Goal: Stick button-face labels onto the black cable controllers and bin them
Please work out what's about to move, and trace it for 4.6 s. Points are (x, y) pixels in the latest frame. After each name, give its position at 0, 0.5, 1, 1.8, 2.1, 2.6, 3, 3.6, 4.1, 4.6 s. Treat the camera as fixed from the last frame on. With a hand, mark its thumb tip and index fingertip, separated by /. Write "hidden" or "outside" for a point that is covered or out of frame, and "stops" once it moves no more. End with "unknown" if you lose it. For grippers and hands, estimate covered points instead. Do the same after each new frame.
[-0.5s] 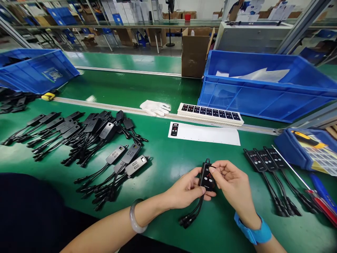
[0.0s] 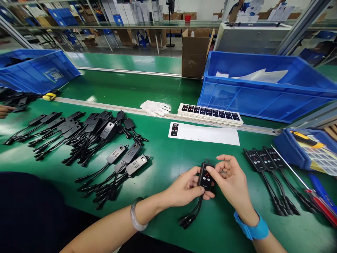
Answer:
black cable controller: (206, 176) (201, 169) (203, 162) (274, 159) stops
black button-face label: (207, 178) (201, 169) (203, 162) (274, 159) stops
black cable controller: (136, 165) (136, 165) (136, 165) (136, 165) (136, 165) (140, 163) (154, 144) (204, 171) (205, 174) (206, 175)
black button-face label: (174, 129) (174, 129) (174, 129) (172, 131) (169, 132) (203, 158) (210, 164) (206, 173) (205, 175) (206, 176)
left hand: (212, 190)/(211, 176) (200, 167)/(203, 166) (199, 164)/(206, 158) (204, 153)/(205, 138) (204, 154)/(204, 139) (137, 167)/(136, 162) (161, 153)/(159, 147) (209, 186)/(206, 168) (210, 186)/(209, 172) (210, 185)/(210, 172)
right hand: (209, 167)/(217, 159) (197, 180)/(201, 154) (202, 172)/(205, 150) (176, 129)/(176, 127) (176, 126)/(175, 127) (218, 155)/(220, 152) (227, 159)/(225, 159) (214, 164)/(215, 166) (211, 166)/(213, 168) (211, 165)/(213, 167)

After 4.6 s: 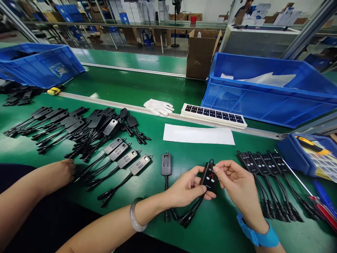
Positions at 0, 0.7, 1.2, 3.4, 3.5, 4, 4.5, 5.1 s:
black cable controller: (209, 176) (207, 176) (200, 170) hidden hidden hidden (281, 169) (281, 169)
black button-face label: (210, 178) (207, 178) (200, 171) hidden hidden hidden (281, 169) (281, 169)
white strip of black labels: (214, 114) (214, 114) (214, 114) (209, 114) (213, 113) (202, 157) (166, 217) (187, 233)
left hand: (213, 187)/(212, 174) (207, 179)/(205, 175) (203, 169)/(202, 167) (168, 166)/(175, 155) (161, 164)/(172, 154) (153, 145)/(161, 140) (151, 216)/(164, 207) (142, 219)/(156, 215)
right hand: (214, 167)/(216, 169) (207, 169)/(210, 160) (204, 171)/(202, 155) (217, 119)/(214, 119) (217, 118)/(217, 119) (221, 161)/(208, 155) (184, 210)/(177, 207) (174, 225)/(171, 229)

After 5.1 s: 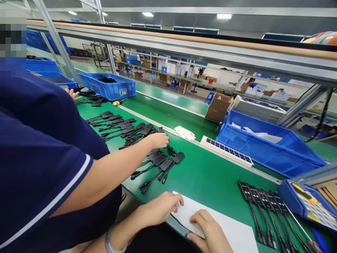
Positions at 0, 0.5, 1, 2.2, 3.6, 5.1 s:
white strip of black labels: (211, 221) (212, 224) (213, 221) (208, 213) (207, 209) (207, 206)
left hand: (175, 206)/(184, 207) (182, 213)/(184, 216) (181, 210)/(182, 214) (191, 213)/(187, 204) (212, 218)/(210, 214) (235, 236)/(232, 229)
right hand: (193, 226)/(191, 227) (194, 218)/(192, 224) (196, 216)/(195, 222) (207, 221)/(208, 229) (231, 228)/(230, 237) (246, 240)/(247, 249)

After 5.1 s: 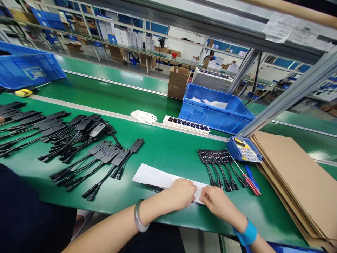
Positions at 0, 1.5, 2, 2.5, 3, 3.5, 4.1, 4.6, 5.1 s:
black cable controller: (136, 145) (136, 145) (136, 145) (136, 145) (151, 149) (167, 154) (176, 163) stops
black button-face label: hidden hidden hidden (210, 178) (198, 161) (188, 147) (178, 162) stops
black button-face label: hidden hidden hidden (202, 174) (183, 134) stops
black button-face label: hidden hidden hidden (194, 171) (178, 134) stops
white strip of black labels: (171, 183) (180, 185) (178, 178) (179, 167) (166, 133) stops
left hand: (194, 198)/(192, 193) (149, 182)/(149, 181) (147, 167)/(149, 163) (146, 159)/(145, 144) (138, 150)/(133, 131) (173, 159)/(169, 154) (177, 172)/(178, 160) stops
right hand: (203, 196)/(203, 203) (203, 191)/(206, 199) (209, 188)/(205, 187) (217, 170)/(216, 169) unknown

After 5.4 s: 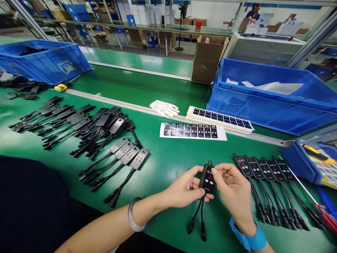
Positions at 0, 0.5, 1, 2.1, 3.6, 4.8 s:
black cable controller: (207, 179) (208, 180) (202, 174) (289, 173) hidden (286, 169)
black button-face label: (209, 180) (209, 181) (202, 174) (289, 173) hidden (286, 169)
black cable controller: (139, 159) (139, 159) (139, 159) (139, 159) (139, 159) (198, 167)
black button-face label: (214, 131) (214, 131) (214, 131) (214, 131) (236, 128) (209, 169)
left hand: (211, 193)/(211, 174) (210, 195)/(209, 176) (200, 170)/(204, 169) (200, 167)/(204, 165) (186, 158)/(180, 138) (204, 182)/(202, 165)
right hand: (213, 170)/(215, 171) (212, 169)/(216, 165) (193, 186)/(203, 157) (279, 174)/(275, 166) (240, 129)/(239, 131) (217, 163)/(219, 166)

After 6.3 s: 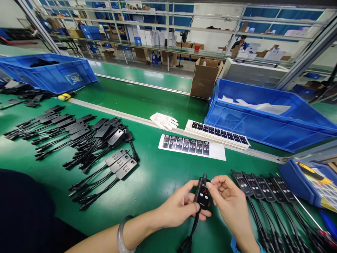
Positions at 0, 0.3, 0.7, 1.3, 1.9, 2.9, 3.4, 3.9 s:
black cable controller: (203, 193) (203, 192) (203, 193) (200, 190) (196, 190) hidden hidden hidden
black button-face label: (204, 194) (205, 194) (205, 195) (199, 190) (196, 190) hidden hidden hidden
black button-face label: (206, 148) (206, 148) (206, 148) (206, 148) (206, 148) (206, 148) (215, 148) (214, 166)
left hand: (207, 207)/(206, 188) (208, 207)/(207, 188) (208, 208)/(207, 190) (196, 190)/(200, 188) (199, 186)/(199, 182) (179, 164)/(181, 153) (181, 167)/(182, 154) (126, 191)/(129, 176)
right hand: (207, 183)/(212, 186) (207, 183)/(211, 186) (208, 183)/(211, 185) (192, 199)/(198, 173) (198, 190)/(200, 171) (241, 165)/(234, 157) (222, 146)/(221, 147) (224, 172)/(224, 169)

